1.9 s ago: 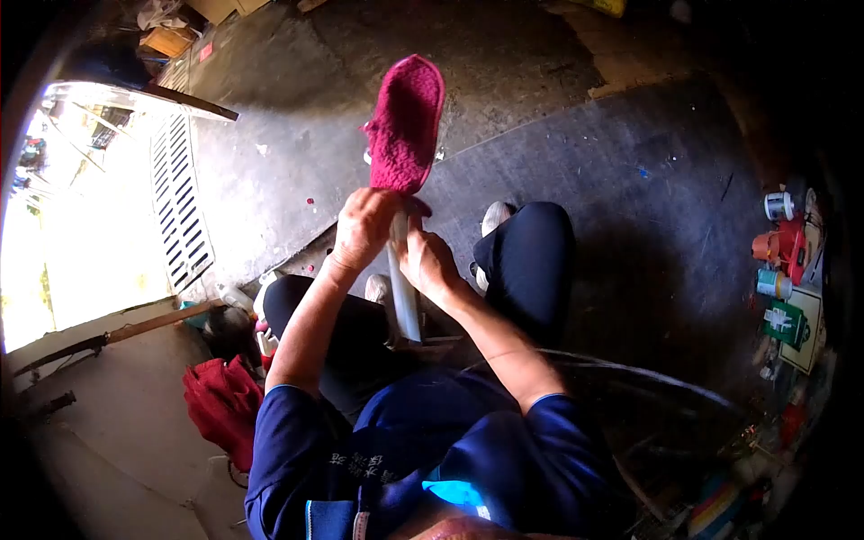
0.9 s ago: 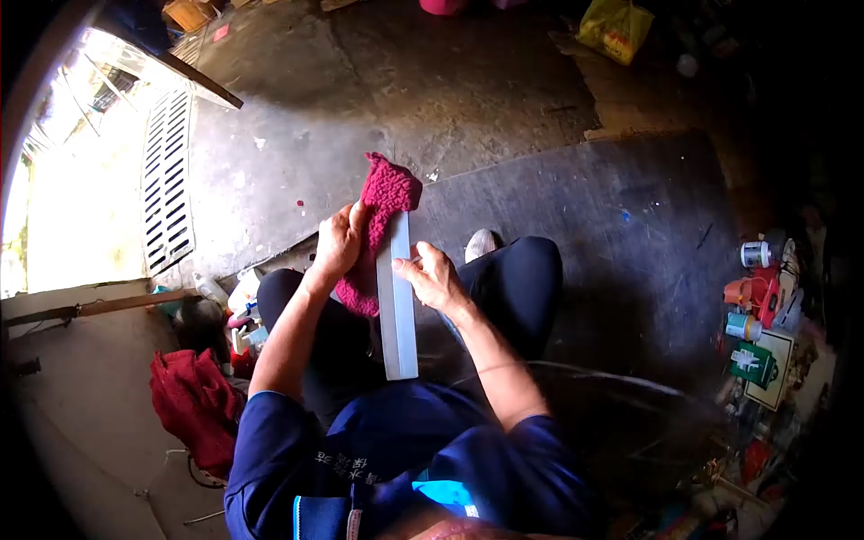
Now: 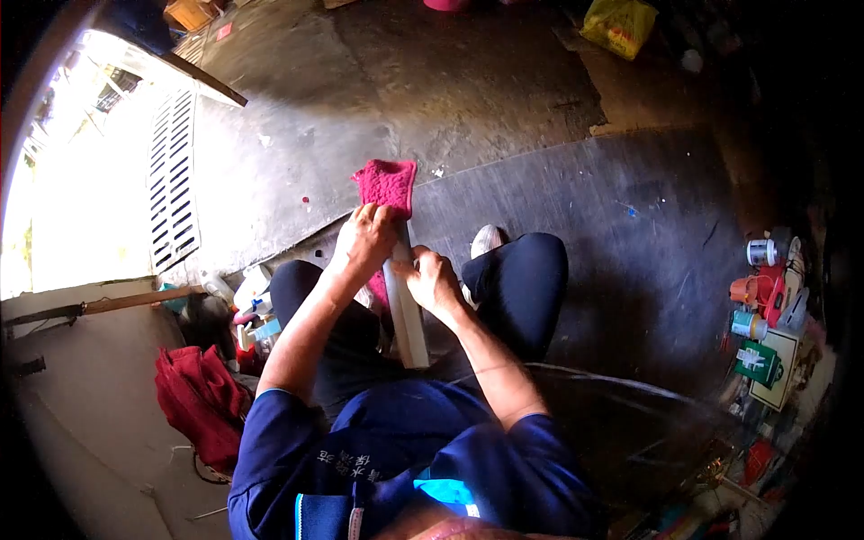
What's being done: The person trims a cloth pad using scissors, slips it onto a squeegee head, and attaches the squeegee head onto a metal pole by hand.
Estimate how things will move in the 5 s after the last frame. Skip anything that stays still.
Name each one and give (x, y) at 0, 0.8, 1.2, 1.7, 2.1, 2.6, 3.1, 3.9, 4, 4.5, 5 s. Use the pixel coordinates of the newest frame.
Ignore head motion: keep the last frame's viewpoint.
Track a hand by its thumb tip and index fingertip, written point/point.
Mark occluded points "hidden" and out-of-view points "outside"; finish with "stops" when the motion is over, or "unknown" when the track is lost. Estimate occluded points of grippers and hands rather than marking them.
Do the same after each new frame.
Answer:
pink fluffy cloth pad: (386, 192) (392, 207) (369, 214) (380, 210) (367, 197) (389, 175) (395, 173) (392, 191) (385, 191) (396, 187) (398, 184)
squeegee on metal pole: (401, 290) (405, 297) (398, 301) (396, 293) (394, 276) (408, 262) (415, 247) (421, 248) (417, 256) (418, 264) (427, 241)
left hand: (392, 233)/(393, 221) (376, 216)/(375, 224) (343, 194)/(360, 198) (369, 194)/(373, 194) (354, 187)/(359, 187) (389, 222)/(389, 209) (365, 214)/(365, 206) (392, 251)/(381, 244) (402, 242)/(394, 228) (416, 236)/(418, 224) (392, 255)/(385, 239)
right hand: (396, 264)/(411, 263) (400, 259)/(409, 266) (386, 274)/(402, 276) (388, 280)/(410, 274) (393, 293)/(403, 294) (407, 269)/(421, 262) (410, 265)/(421, 265) (414, 265)/(422, 261) (408, 269)/(414, 263) (416, 265)/(426, 262) (417, 257)/(422, 258)

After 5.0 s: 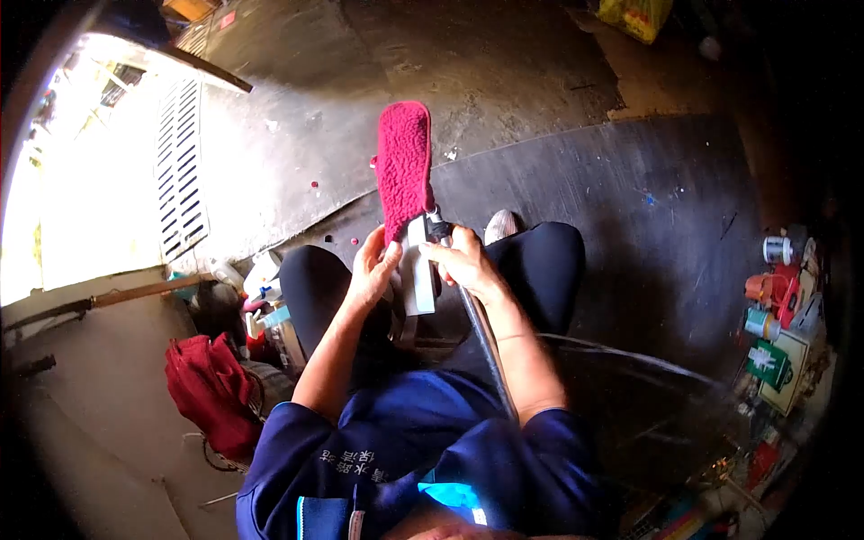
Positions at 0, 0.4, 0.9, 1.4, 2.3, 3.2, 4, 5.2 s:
pink fluffy cloth pad: (404, 169) (397, 197) (393, 237) (455, 215) (423, 240) (344, 180) (374, 228) (394, 247)
squeegee on metal pole: (435, 229) (440, 235) (475, 248) (447, 280) (425, 323) (434, 260) (441, 272) (455, 269)
left hand: (398, 244)/(391, 226) (395, 267)/(391, 266) (368, 324)/(378, 299) (386, 358)/(393, 328) (410, 288)/(408, 259) (354, 200)/(348, 189) (341, 221)/(344, 222) (378, 237)/(388, 249)
right hand: (423, 246)/(429, 248) (423, 242)/(439, 248) (453, 206)/(462, 220) (440, 224)/(418, 228) (506, 371)/(522, 340) (446, 350)/(462, 342) (446, 347)/(458, 340) (455, 346)/(457, 344)

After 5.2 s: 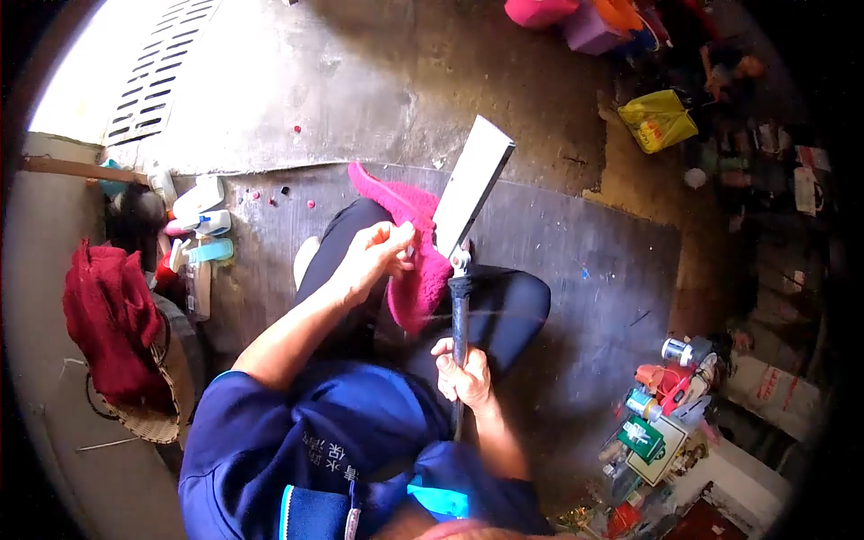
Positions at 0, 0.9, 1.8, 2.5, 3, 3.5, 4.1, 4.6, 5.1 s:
pink fluffy cloth pad: (419, 246) (464, 213) (519, 203) (517, 211) (515, 207) (514, 208) (476, 183) (464, 177) (468, 178)
squeegee on metal pole: (459, 286) (502, 283) (538, 268) (543, 268) (541, 268) (544, 263) (506, 234) (490, 224) (494, 231)
left hand: (409, 230)/(407, 244) (467, 249)/(463, 201) (436, 316)/(471, 285) (375, 286)/(375, 268) (388, 337)/(407, 331) (421, 370)/(445, 340) (465, 402)/(467, 399) (463, 383)/(459, 382) (461, 386)/(459, 378)
right hand: (440, 357)/(436, 354) (501, 333)/(473, 335) (527, 312)/(499, 303) (537, 307)/(510, 294) (538, 307)/(510, 290) (536, 304)/(511, 289) (499, 275)/(467, 269) (439, 330)/(439, 329) (434, 343)/(432, 345)

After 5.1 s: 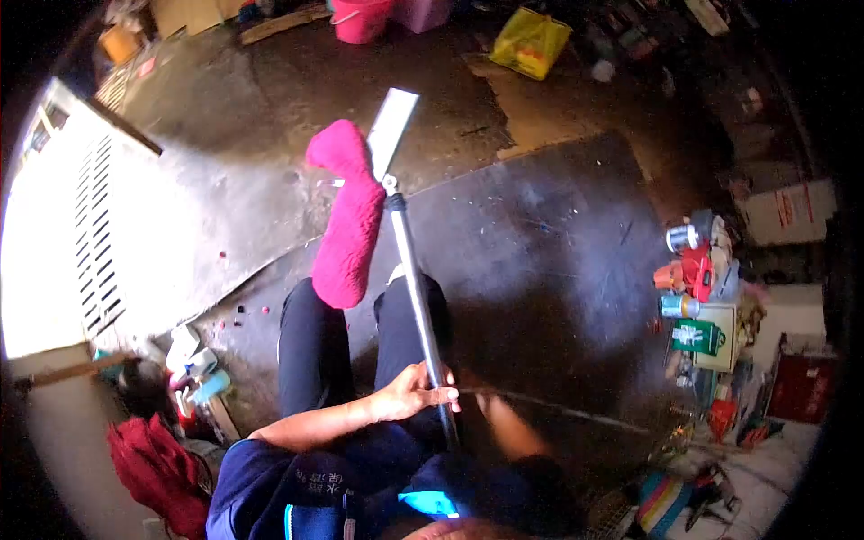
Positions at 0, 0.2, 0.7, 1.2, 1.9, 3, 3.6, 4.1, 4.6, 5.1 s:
squeegee on metal pole: (404, 243) (406, 242) (410, 245) (408, 238) (413, 235) (420, 267) (408, 226) (411, 216) (412, 228) (413, 231)
right hand: (440, 368)/(441, 371) (447, 361)/(448, 364) (452, 358)/(453, 362) (458, 352)/(459, 357) (299, 299)/(297, 269) (357, 217)/(372, 179) (390, 276)/(392, 239) (348, 246)/(352, 202) (323, 293)/(322, 246) (256, 321)/(251, 289)

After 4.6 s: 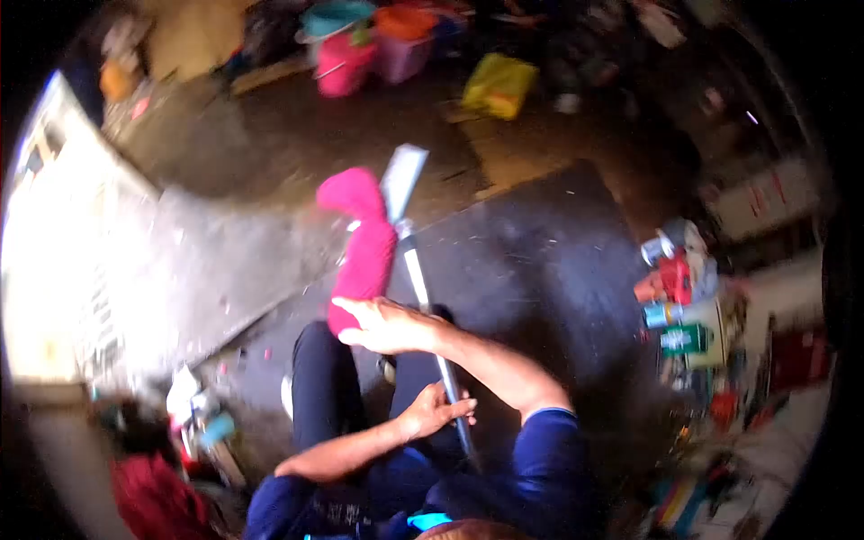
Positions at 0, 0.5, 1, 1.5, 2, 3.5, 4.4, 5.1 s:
right hand: (343, 332)/(337, 289) (276, 361)/(268, 331) (306, 317)/(320, 314) (307, 322)/(295, 343) (295, 327)/(290, 340) (482, 284)/(471, 288) (442, 375)/(444, 382) (450, 381)/(451, 386)

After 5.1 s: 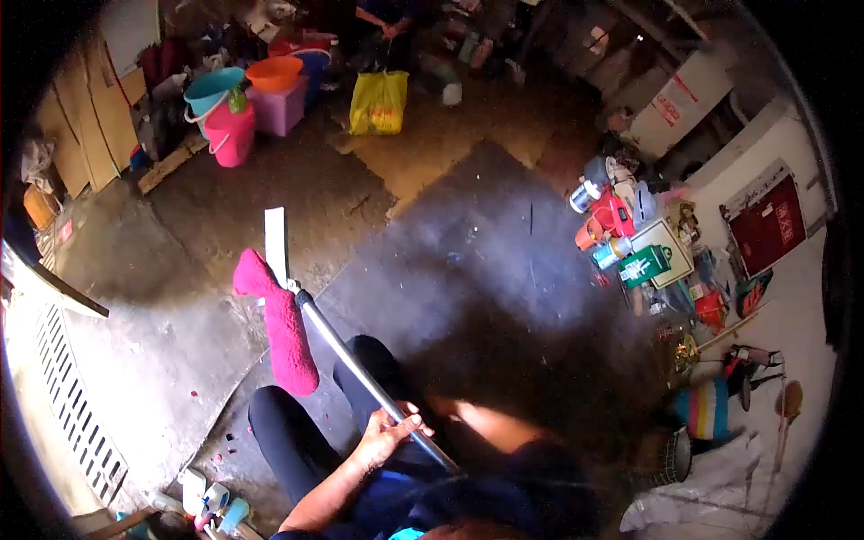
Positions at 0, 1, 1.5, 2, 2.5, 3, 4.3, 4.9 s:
pink fluffy cloth pad: (282, 324) (283, 327) (281, 331) (283, 326) (272, 320) (286, 344) (233, 361) (238, 355)
squeegee on metal pole: (327, 332) (329, 329) (325, 334) (327, 327) (321, 324) (318, 336) (300, 387) (308, 391)
left hand: (418, 419)/(416, 410) (431, 420)/(436, 414) (317, 430)/(305, 420) (326, 426)/(313, 418) (270, 367)/(271, 358) (279, 359)/(276, 356) (260, 371)/(256, 368) (264, 364)/(258, 353)
right hand: (415, 400)/(419, 404) (356, 390)/(364, 364) (356, 389)/(351, 374) (357, 382)/(348, 374) (356, 382)/(346, 373) (354, 399)/(364, 389) (356, 436)/(352, 409) (400, 402)/(399, 400)

